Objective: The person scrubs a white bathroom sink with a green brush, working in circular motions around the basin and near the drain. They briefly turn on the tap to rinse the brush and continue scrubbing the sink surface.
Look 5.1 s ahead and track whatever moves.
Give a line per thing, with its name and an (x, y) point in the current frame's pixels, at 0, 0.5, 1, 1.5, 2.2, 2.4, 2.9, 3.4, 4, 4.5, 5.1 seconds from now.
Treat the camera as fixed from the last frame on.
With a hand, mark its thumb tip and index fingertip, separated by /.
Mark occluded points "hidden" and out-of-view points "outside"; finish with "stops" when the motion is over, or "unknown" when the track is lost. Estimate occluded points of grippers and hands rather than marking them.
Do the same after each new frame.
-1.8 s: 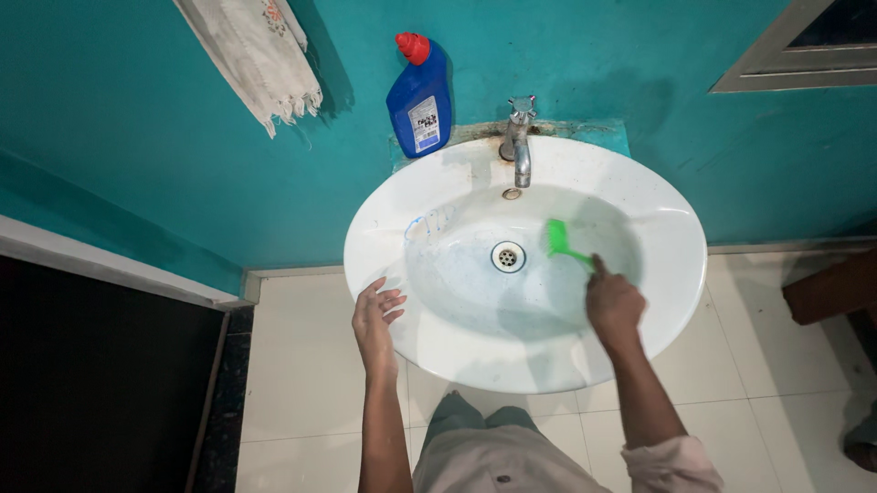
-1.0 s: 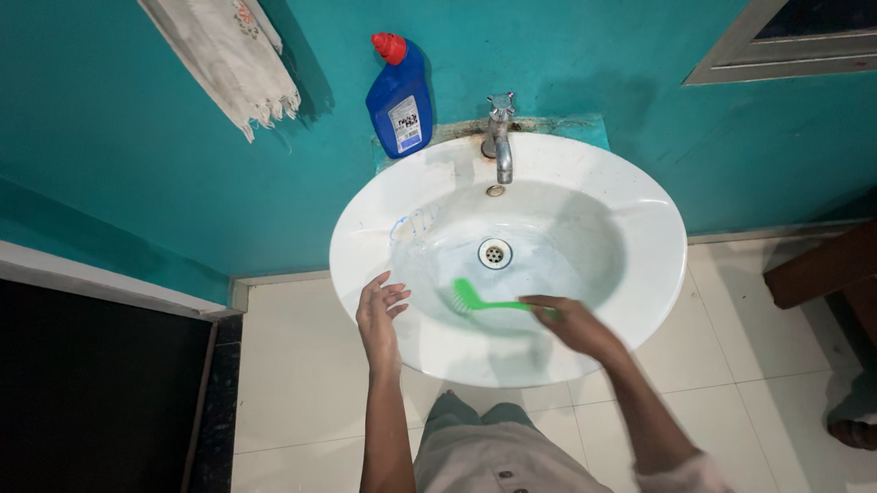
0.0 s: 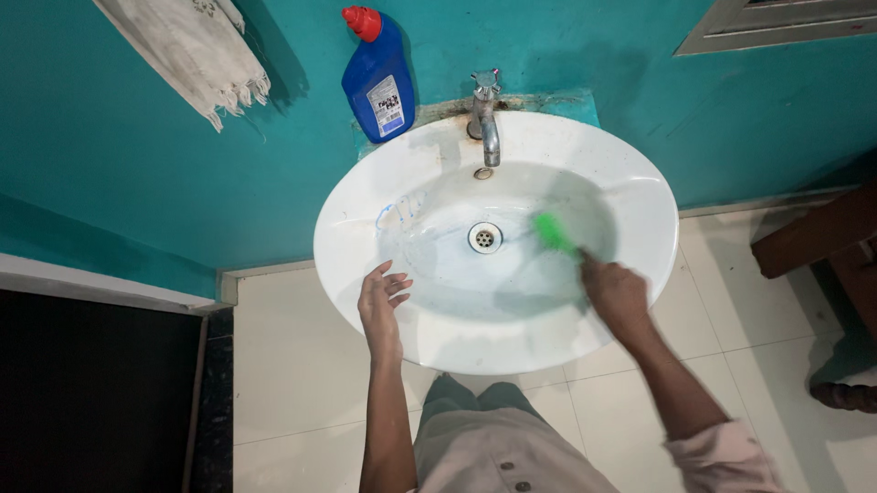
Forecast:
green scrub brush: (571, 249) (481, 274) (425, 272) (502, 257) (444, 258) (482, 242) (441, 270) (510, 290) (582, 272) (577, 251) (549, 286)
left hand: (377, 276)/(391, 266) (379, 272)/(393, 262) (371, 274)/(386, 264) (365, 272)/(380, 262) (361, 270)/(377, 260) (359, 271)/(374, 261) (364, 274)/(379, 264) (364, 282)/(379, 271) (376, 284)/(391, 271) (371, 287)/(383, 274) (367, 287)/(380, 276)
right hand: (577, 273)/(576, 253) (504, 293)/(497, 273) (446, 303)/(442, 280) (509, 284)/(510, 260) (460, 281)/(455, 260) (489, 267)/(486, 246) (459, 284)/(453, 265) (523, 308)/(518, 288) (599, 289)/(587, 267) (587, 282)/(574, 255) (558, 295)/(548, 277)

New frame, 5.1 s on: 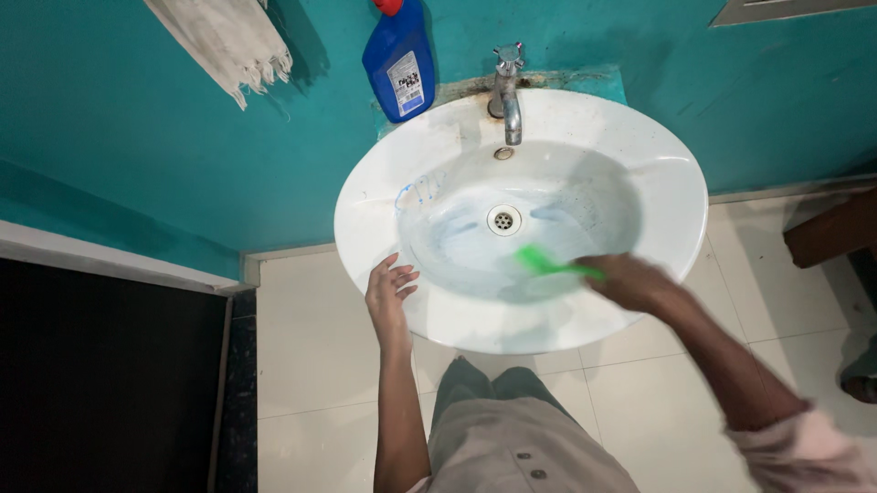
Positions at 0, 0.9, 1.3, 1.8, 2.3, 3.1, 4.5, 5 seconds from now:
green scrub brush: (566, 270) (607, 252) (491, 280) (505, 283) (514, 265) (499, 276) (564, 285) (473, 261)
left hand: (383, 267)/(395, 257) (393, 260)/(408, 250) (478, 290)/(478, 256) (497, 282)/(498, 274) (431, 275)/(424, 254) (400, 266)/(403, 256) (408, 280)/(413, 271) (388, 282)/(394, 273)
right hand: (576, 279)/(566, 261) (621, 266)/(615, 250) (497, 287)/(485, 274) (549, 304)/(507, 279) (517, 251)/(527, 265) (518, 280)/(537, 274) (553, 290)/(573, 277) (485, 244)/(503, 255)

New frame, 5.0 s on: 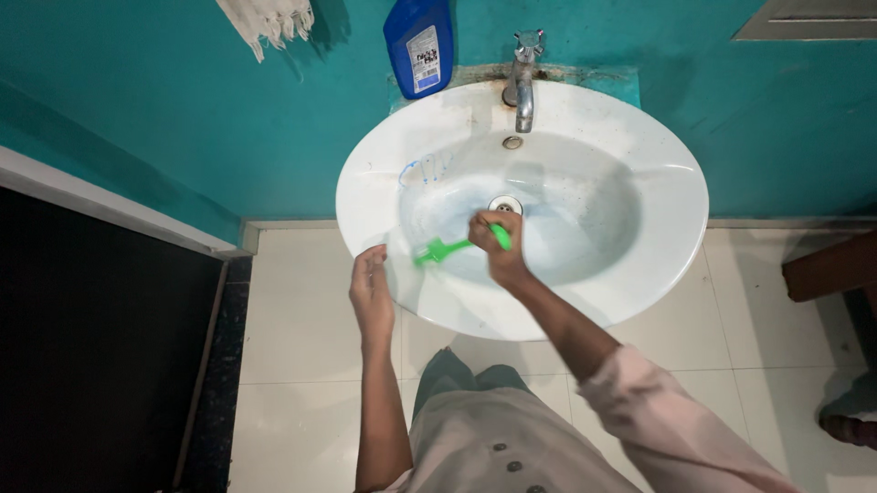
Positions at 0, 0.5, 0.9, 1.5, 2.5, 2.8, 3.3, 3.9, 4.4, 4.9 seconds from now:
green scrub brush: (463, 244) (604, 271) (453, 243) (466, 267) (545, 240) (537, 249) (472, 236) (448, 243) (534, 206) (548, 205)
left hand: (378, 255)/(386, 248) (406, 251)/(411, 245) (376, 253)/(384, 246) (342, 259)/(350, 251) (369, 231)/(379, 226) (377, 234)/(385, 228) (367, 236)/(376, 230) (360, 235)/(368, 228) (360, 234)/(369, 228) (371, 230)/(379, 223)
right hand: (477, 228)/(494, 241) (597, 288)/(606, 276) (453, 234)/(468, 239) (456, 296)/(483, 275) (565, 286)/(562, 268) (587, 284)/(562, 246) (499, 249)/(494, 233) (460, 280)/(460, 254) (545, 227)/(555, 216) (551, 219)/(580, 225)

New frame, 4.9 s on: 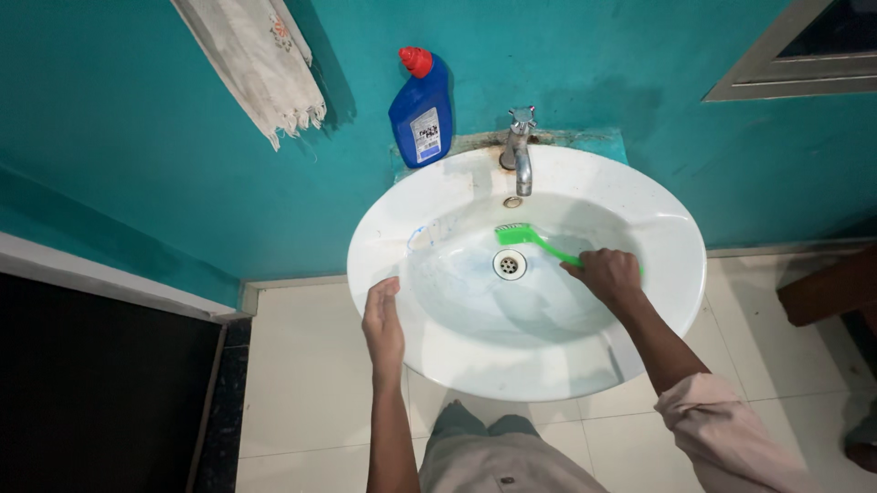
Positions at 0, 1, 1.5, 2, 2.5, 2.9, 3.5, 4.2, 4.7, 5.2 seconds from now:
green scrub brush: (555, 252) (530, 230) (506, 236) (482, 257) (480, 256) (483, 270) (467, 274) (481, 275) (475, 285) (483, 280)
right hand: (559, 266)/(587, 269) (540, 247)/(567, 242) (526, 253)/(549, 243) (514, 276)/(537, 274) (498, 287)/(513, 285) (504, 294)/(514, 296) (499, 298)/(509, 298) (504, 296)/(515, 308) (502, 308)/(511, 307) (494, 299)/(495, 282)

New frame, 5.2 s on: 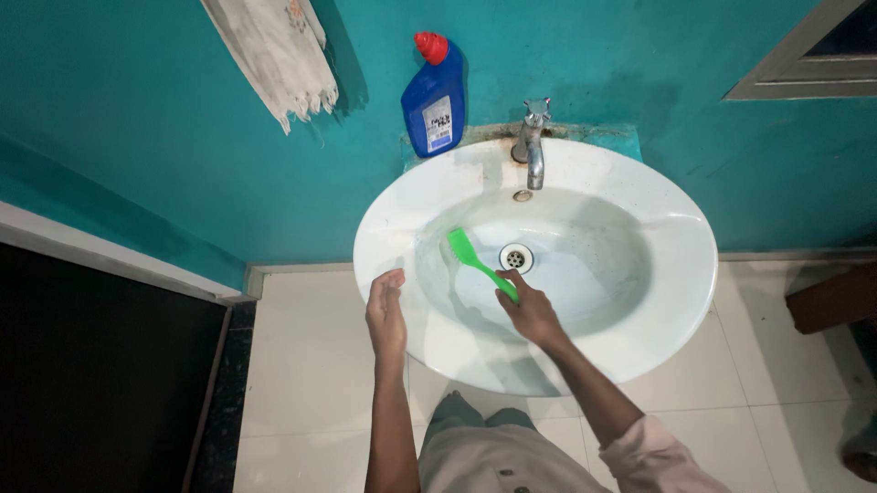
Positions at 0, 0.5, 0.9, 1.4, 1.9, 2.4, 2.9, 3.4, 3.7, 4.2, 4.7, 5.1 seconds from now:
green scrub brush: (486, 271) (547, 263) (486, 278) (484, 304) (484, 299) (483, 288) (464, 279) (465, 275) (569, 268) (592, 281) (525, 299) (504, 301)
left hand: (392, 282)/(401, 274) (385, 287)/(394, 280) (403, 282)/(412, 276) (417, 278)/(425, 272) (417, 276)/(425, 271) (415, 273)/(424, 269) (413, 270)/(422, 265) (414, 267)/(423, 265) (412, 268)/(422, 264) (408, 266)/(421, 264) (416, 269)/(425, 265) (430, 275)/(440, 271)
right hand: (497, 291)/(498, 274) (549, 287)/(553, 266) (501, 293)/(501, 282) (511, 324)/(508, 311) (517, 314)/(515, 299) (495, 313)/(496, 301) (483, 303)/(487, 288) (477, 301)/(480, 288) (556, 289)/(571, 273) (585, 302)/(597, 279) (544, 309)/(542, 299) (518, 321)/(519, 306)

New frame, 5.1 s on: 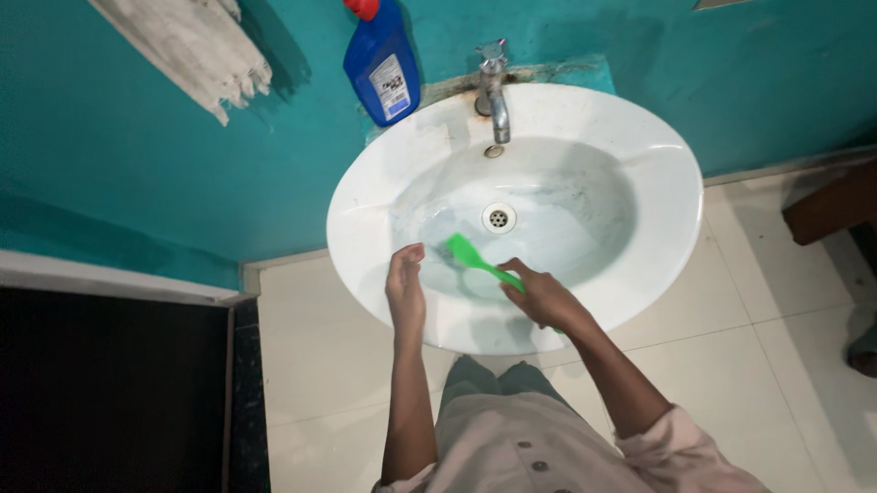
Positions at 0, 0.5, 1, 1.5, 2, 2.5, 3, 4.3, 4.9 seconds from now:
green scrub brush: (489, 268) (506, 259) (562, 219) (571, 223) (514, 271) (496, 240) (555, 226) (559, 196) (548, 193)
left hand: (408, 255)/(419, 248) (406, 258)/(414, 250) (407, 255)/(417, 248) (405, 255)/(414, 247) (406, 254)/(415, 246) (410, 256)/(419, 248) (417, 255)/(427, 247) (495, 56)/(481, 44) (463, 106)/(458, 118)
right hand: (506, 286)/(506, 271) (513, 273)/(514, 261) (564, 239)/(570, 215) (573, 242)/(579, 219) (531, 282)/(527, 269) (497, 264)/(499, 243) (556, 248)/(563, 225) (577, 210)/(574, 206) (560, 207)/(560, 199)

